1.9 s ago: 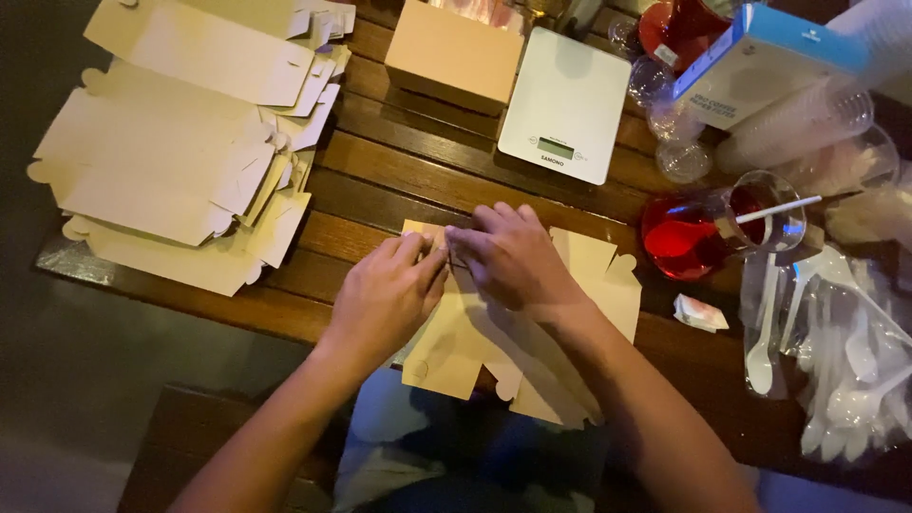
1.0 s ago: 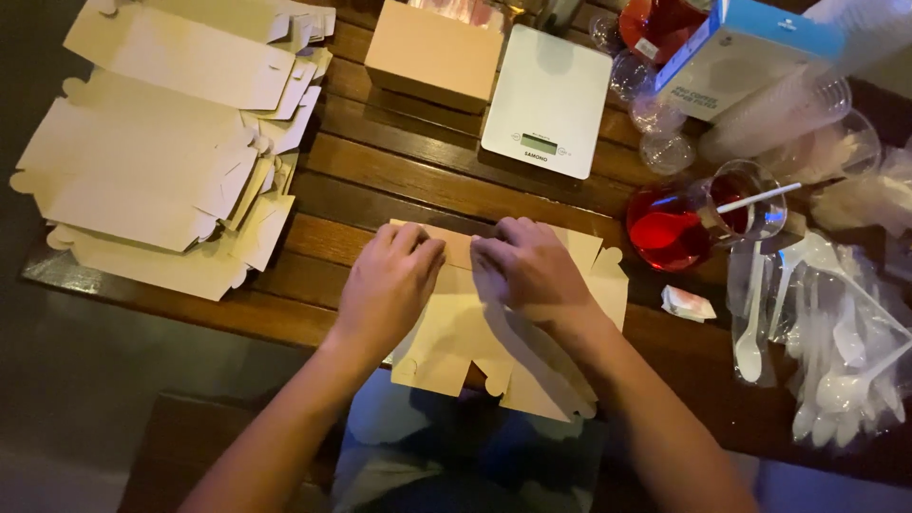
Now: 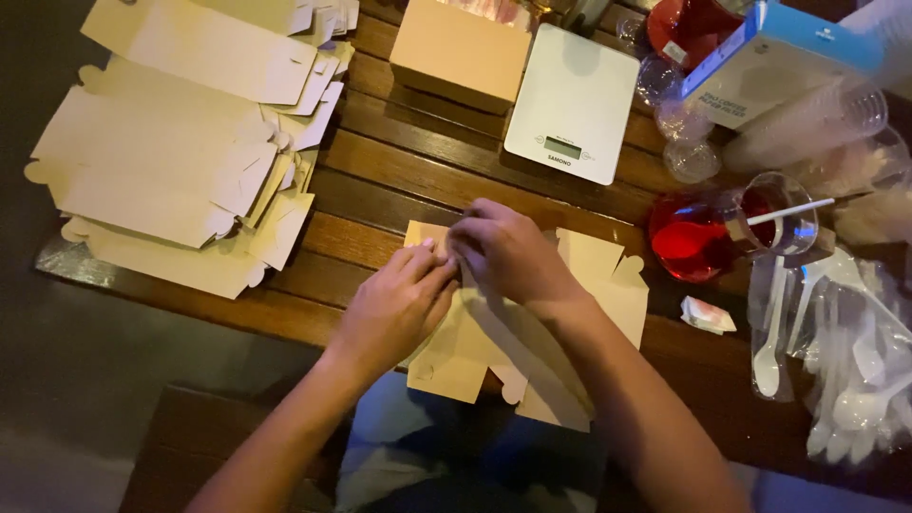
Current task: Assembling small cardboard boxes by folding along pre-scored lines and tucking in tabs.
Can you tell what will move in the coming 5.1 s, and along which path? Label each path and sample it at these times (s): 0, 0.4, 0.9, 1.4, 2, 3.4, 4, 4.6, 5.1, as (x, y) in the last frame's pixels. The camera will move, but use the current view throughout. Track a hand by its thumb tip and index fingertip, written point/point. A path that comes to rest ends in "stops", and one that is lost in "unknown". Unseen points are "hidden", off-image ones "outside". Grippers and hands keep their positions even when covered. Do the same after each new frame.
left hand: (450, 288)/(455, 273) (450, 286)/(454, 272) (450, 281)/(454, 272) (449, 279)/(453, 271) (451, 278)/(454, 273) (450, 282)/(451, 276) (452, 283)/(451, 278) (445, 292)/(439, 292) (448, 288)/(453, 277)
right hand: (453, 245)/(452, 240) (445, 244)/(443, 235) (453, 242)/(451, 234) (454, 243)/(453, 236) (496, 253)/(497, 246) (489, 261)/(484, 248) (445, 241)/(440, 227) (405, 236)/(398, 226) (441, 231)/(442, 229)

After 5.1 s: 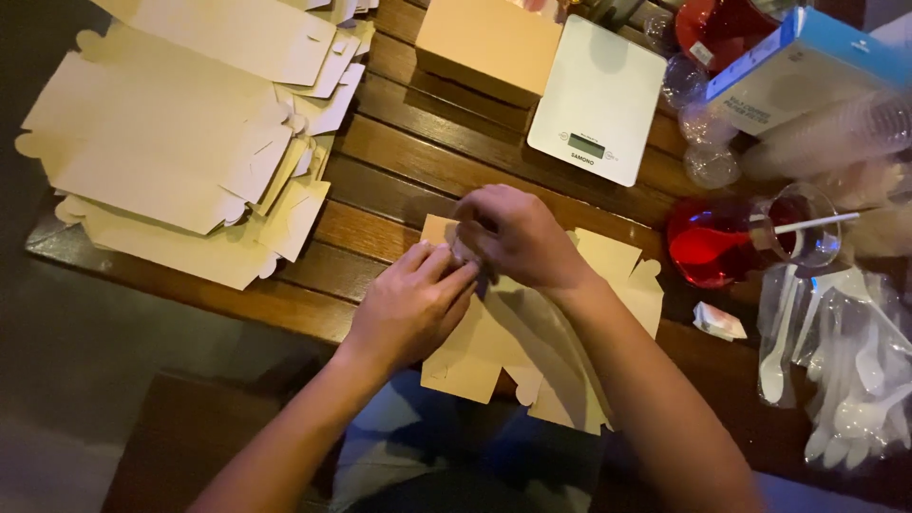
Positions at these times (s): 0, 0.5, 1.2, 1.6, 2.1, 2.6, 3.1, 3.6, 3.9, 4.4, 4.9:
left hand: (468, 285)/(474, 274) (473, 285)/(475, 276) (476, 284)/(476, 273) (476, 285)/(473, 277) (476, 282)/(475, 273) (475, 283)/(473, 277) (476, 281)/(473, 279) (477, 283)/(478, 275) (501, 268)/(483, 269) (516, 285)/(541, 276) (532, 284)/(545, 285)
right hand: (462, 226)/(463, 223) (462, 224)/(464, 220) (519, 248)/(522, 235) (470, 239)/(471, 230) (519, 260)/(522, 245) (477, 246)/(474, 224) (521, 243)/(522, 233) (568, 251)/(580, 223) (564, 278)/(576, 239) (560, 292)/(556, 283) (549, 262)/(547, 259)

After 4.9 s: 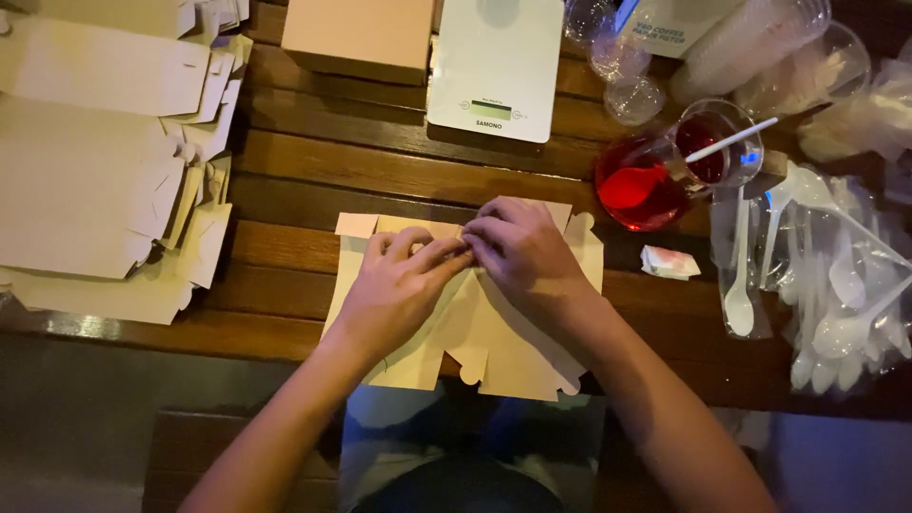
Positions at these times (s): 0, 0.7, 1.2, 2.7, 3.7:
right hand: (469, 238)/(467, 235) (465, 241)/(462, 235) (472, 244)/(472, 234) (469, 244)/(477, 225) (481, 249)/(494, 207)

